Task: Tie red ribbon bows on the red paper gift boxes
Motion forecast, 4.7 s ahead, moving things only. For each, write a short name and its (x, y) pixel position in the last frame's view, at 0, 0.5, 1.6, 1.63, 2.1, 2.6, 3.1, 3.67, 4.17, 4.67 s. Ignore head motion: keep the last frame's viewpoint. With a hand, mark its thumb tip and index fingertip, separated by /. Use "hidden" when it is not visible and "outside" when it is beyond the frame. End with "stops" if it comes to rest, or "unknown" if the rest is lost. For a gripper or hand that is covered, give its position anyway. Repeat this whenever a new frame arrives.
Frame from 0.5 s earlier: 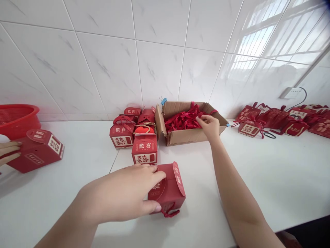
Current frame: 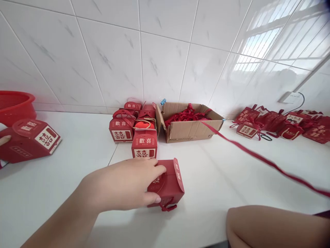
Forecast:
red satin ribbon: hidden (213, 178) (203, 173) (203, 173) (199, 176) (198, 174) (197, 174) (194, 173) (184, 183) (183, 186)

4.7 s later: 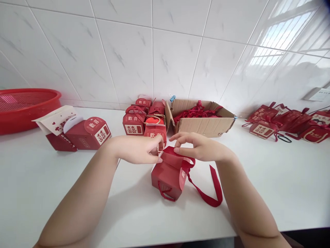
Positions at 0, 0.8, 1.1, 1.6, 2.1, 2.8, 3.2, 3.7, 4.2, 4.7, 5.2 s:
red satin ribbon: (191, 178) (190, 182) (190, 182) (189, 181) (188, 181) (179, 168) (167, 164) (165, 164) (166, 163) (166, 166) (170, 167)
left hand: (163, 160)/(155, 154) (161, 155)/(154, 153) (160, 155)/(154, 154) (161, 156)/(152, 156) (162, 156)/(152, 157) (150, 115)/(149, 124) (130, 95)/(135, 104) (118, 88)/(122, 96) (114, 83)/(121, 95) (132, 95)/(135, 85) (164, 83)/(159, 75)
right hand: (176, 150)/(179, 155) (172, 153)/(174, 158) (170, 154)/(171, 159) (170, 155)/(169, 162) (167, 153)/(167, 161) (183, 162)/(177, 145) (191, 183)/(181, 151) (189, 172)/(170, 149) (195, 145)/(192, 147) (200, 146)/(196, 143) (207, 107)/(198, 110)

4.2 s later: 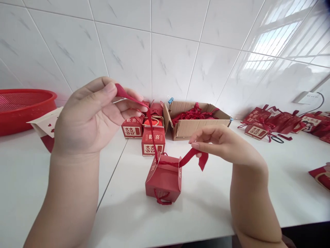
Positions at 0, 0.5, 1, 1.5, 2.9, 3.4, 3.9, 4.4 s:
red satin ribbon: (167, 163) (167, 166) (170, 167) (165, 166) (170, 168) (172, 168) (171, 167) (189, 139)
left hand: (117, 86)/(124, 97) (135, 98)/(138, 88) (165, 86)/(160, 79) (164, 87)/(162, 83) (169, 85)/(158, 79) (168, 79)/(150, 73) (174, 83)/(158, 74) (191, 106)/(187, 90)
right hand: (194, 146)/(191, 148) (199, 147)/(195, 144) (205, 109)/(196, 112) (206, 96)/(195, 97) (206, 96)/(194, 100) (206, 95)/(193, 102) (206, 95)/(194, 101) (186, 111)/(178, 122)

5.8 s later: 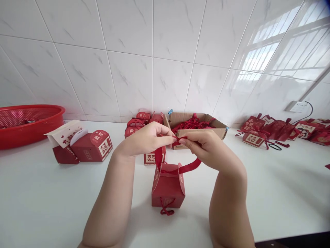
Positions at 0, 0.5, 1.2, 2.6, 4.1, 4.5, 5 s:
red satin ribbon: (176, 145) (176, 142) (181, 133) (169, 167) (170, 173) stops
left hand: (176, 139)/(171, 148) (174, 134)/(178, 142) (174, 130)/(174, 128) (117, 154)/(111, 150) (113, 169)/(109, 163) stops
right hand: (183, 140)/(197, 151) (185, 137)/(197, 148) (192, 123)/(189, 140) (226, 173)/(222, 182) (235, 186)/(232, 194) (240, 187)/(235, 194) (240, 186)/(235, 193)

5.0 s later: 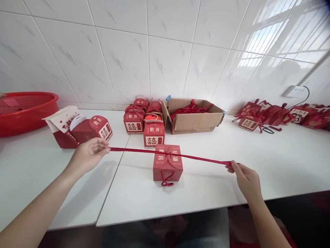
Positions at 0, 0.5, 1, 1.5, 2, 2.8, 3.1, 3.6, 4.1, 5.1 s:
red satin ribbon: (168, 154) (167, 152) (171, 152) (174, 148) (178, 143) (172, 145) (172, 146) (173, 148) (174, 150) (191, 146)
left hand: (112, 149)/(107, 146) (123, 155)/(127, 145) (163, 152)/(155, 153) (165, 148)/(161, 145) (172, 143)/(173, 144) (167, 140)/(169, 140) (176, 141)/(173, 142) (174, 140)/(170, 141) (166, 148)/(158, 147) (192, 139)/(192, 146)
right hand: (230, 161)/(226, 168) (217, 156)/(217, 159) (177, 148)/(189, 161) (190, 147)/(184, 146) (190, 148)/(188, 151) (174, 150)/(171, 150) (175, 151)/(171, 150) (173, 148)/(170, 149) (176, 152)/(175, 152) (190, 144)/(186, 146)

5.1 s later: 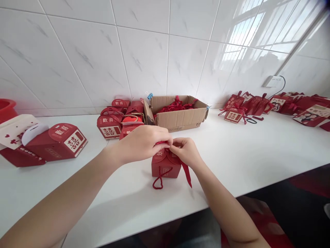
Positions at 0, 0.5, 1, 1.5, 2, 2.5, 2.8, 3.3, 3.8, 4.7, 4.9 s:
red satin ribbon: (170, 149) (168, 143) (165, 144) (162, 147) (161, 146) (160, 145) (162, 145) (161, 145) (163, 142) (166, 147) (166, 148)
left hand: (167, 143)/(169, 150) (172, 126)/(177, 123) (164, 143)/(161, 146) (163, 148)/(164, 143) (162, 146)/(162, 142) (162, 145)/(161, 142) (162, 143)/(163, 142) (161, 143)/(162, 142) (164, 148)/(157, 150) (158, 145)/(159, 148) (159, 146)/(161, 149)
right hand: (169, 147)/(166, 149) (167, 145)/(172, 154) (165, 144)/(171, 140) (163, 146)/(164, 146) (160, 151)/(162, 146) (166, 147)/(162, 149) (165, 146)/(165, 147) (162, 145)/(165, 153) (163, 142)/(162, 150) (170, 143)/(170, 136) (172, 150)/(171, 152)

